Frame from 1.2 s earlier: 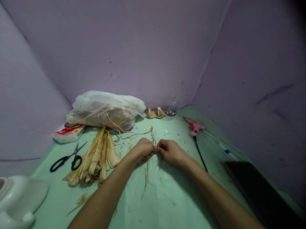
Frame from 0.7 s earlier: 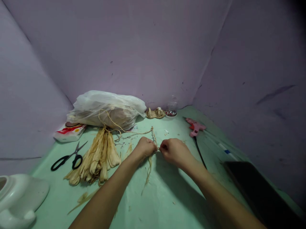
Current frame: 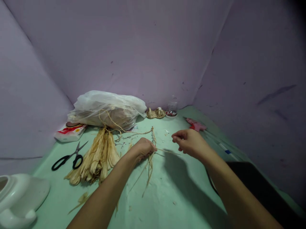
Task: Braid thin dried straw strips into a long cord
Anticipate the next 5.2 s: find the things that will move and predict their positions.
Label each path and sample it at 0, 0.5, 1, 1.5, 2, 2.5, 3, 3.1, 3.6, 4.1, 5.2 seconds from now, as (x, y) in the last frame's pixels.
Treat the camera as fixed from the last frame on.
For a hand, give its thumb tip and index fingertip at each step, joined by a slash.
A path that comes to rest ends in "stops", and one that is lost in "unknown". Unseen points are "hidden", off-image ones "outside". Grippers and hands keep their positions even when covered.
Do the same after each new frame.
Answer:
braided straw cord with loose strands: (155, 148) (155, 148) (155, 141) (156, 148) (157, 147) (157, 147) (156, 148) (156, 147) (155, 148) (155, 147) (156, 150)
left hand: (157, 150)/(155, 150) (154, 152)/(155, 151) (162, 158)/(160, 158) (155, 148)/(157, 145) (157, 152)/(155, 151) (157, 151)/(156, 151) (157, 151)/(157, 150) (156, 151)/(156, 150) (153, 152)/(154, 153) (168, 173)/(167, 170) (154, 155)/(154, 155)
right hand: (171, 142)/(170, 143) (158, 150)/(158, 152) (159, 151)/(158, 151) (159, 149)/(160, 151) (160, 151)/(159, 151) (160, 151)/(160, 153) (164, 148)/(162, 149) (163, 146)/(161, 145) (158, 152)/(159, 152) stops

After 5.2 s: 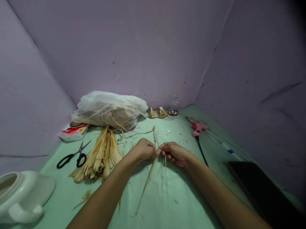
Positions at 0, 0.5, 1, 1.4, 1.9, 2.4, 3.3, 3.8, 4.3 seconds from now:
left hand: (156, 154)/(156, 154) (160, 152)/(159, 150) (159, 149)/(158, 147) (159, 149)/(159, 151) (157, 146)/(155, 147) (159, 148)/(157, 148) (145, 154)/(147, 152) (160, 150)/(161, 153) (157, 151)/(155, 151)

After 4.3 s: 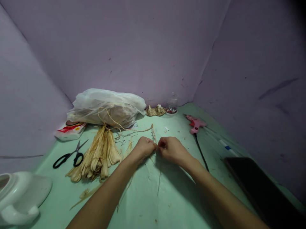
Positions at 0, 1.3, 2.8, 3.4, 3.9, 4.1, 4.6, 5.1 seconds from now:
braided straw cord with loose strands: (156, 145) (154, 146) (154, 146) (155, 146) (154, 138) (155, 140) (156, 145) (155, 140)
left hand: (155, 149)/(153, 149) (152, 151)/(154, 152) (154, 145)/(154, 146) (153, 149)/(153, 151) (161, 154)/(159, 154) (163, 156)/(162, 156) (152, 154)/(151, 155) (160, 153)/(159, 156)

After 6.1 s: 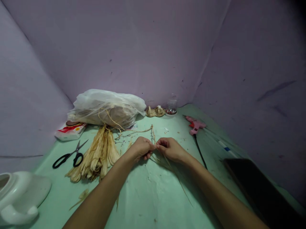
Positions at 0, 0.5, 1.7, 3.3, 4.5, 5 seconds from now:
right hand: (157, 148)/(157, 149) (161, 149)/(156, 150) (161, 160)/(158, 163) (157, 149)/(157, 149) (160, 152)/(158, 154) (159, 157)/(156, 159)

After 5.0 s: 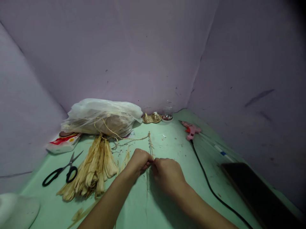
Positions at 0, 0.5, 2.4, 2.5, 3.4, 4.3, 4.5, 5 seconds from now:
left hand: (152, 162)/(149, 161) (152, 160)/(150, 161) (158, 177)/(158, 176) (157, 176)/(157, 179) (152, 161)/(151, 163) (151, 165)/(151, 165) stops
right hand: (158, 166)/(155, 168) (157, 175)/(151, 173) (153, 161)/(154, 163) (154, 161)/(155, 163) (155, 161)/(154, 163) (157, 180)/(156, 183) (163, 157)/(161, 158) (153, 163)/(151, 169)

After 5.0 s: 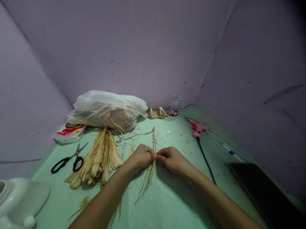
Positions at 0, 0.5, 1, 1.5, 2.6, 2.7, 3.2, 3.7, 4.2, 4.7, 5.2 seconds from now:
right hand: (158, 158)/(156, 164) (174, 148)/(170, 146) (157, 157)/(157, 158) (157, 158)/(157, 159) (160, 157)/(158, 159) (161, 157)/(158, 159) (162, 160)/(160, 163) (164, 172)/(162, 176) (155, 161)/(155, 163) (157, 160)/(157, 160) (157, 159)/(158, 159)

